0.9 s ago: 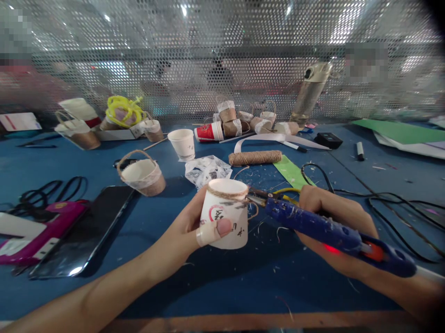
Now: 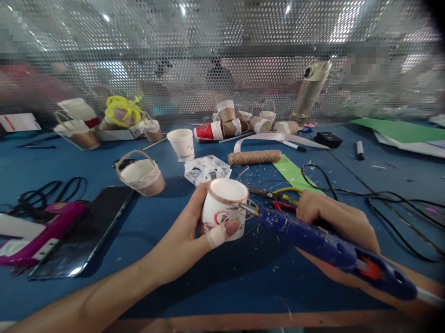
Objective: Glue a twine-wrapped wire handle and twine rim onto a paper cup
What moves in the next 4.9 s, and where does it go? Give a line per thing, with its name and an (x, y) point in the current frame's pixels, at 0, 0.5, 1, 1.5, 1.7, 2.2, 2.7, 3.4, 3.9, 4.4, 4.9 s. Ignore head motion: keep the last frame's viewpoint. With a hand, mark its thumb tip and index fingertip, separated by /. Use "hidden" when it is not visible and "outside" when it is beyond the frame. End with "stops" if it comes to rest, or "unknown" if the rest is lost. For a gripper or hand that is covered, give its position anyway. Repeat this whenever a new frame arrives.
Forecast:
white paper cup wrapped with twine: (225, 210) (222, 206) (221, 205) (223, 206) (222, 206) (225, 214) (225, 215) (223, 217) (232, 223) (238, 224) (236, 221)
blue hot glue gun: (327, 248) (326, 247) (321, 244) (321, 254) (324, 245) (327, 254) (327, 250) (327, 240) (324, 214) (308, 224) (323, 219)
left hand: (240, 219)/(231, 191) (238, 219)/(225, 188) (240, 215)/(222, 187) (242, 218)/(226, 187) (240, 216)/(225, 186) (244, 226)/(236, 198) (241, 231)/(239, 202) (235, 233)/(240, 203) (247, 235)/(246, 207) (259, 235)/(251, 207) (258, 231)/(248, 204)
right hand: (296, 225)/(313, 238) (295, 223)/(314, 237) (296, 221)/(311, 234) (293, 219)/(312, 240) (295, 223)/(313, 236) (293, 232)/(314, 241) (295, 229)/(314, 240) (295, 232)/(317, 239) (274, 223)/(285, 212) (267, 226)/(274, 221) (269, 226)/(279, 218)

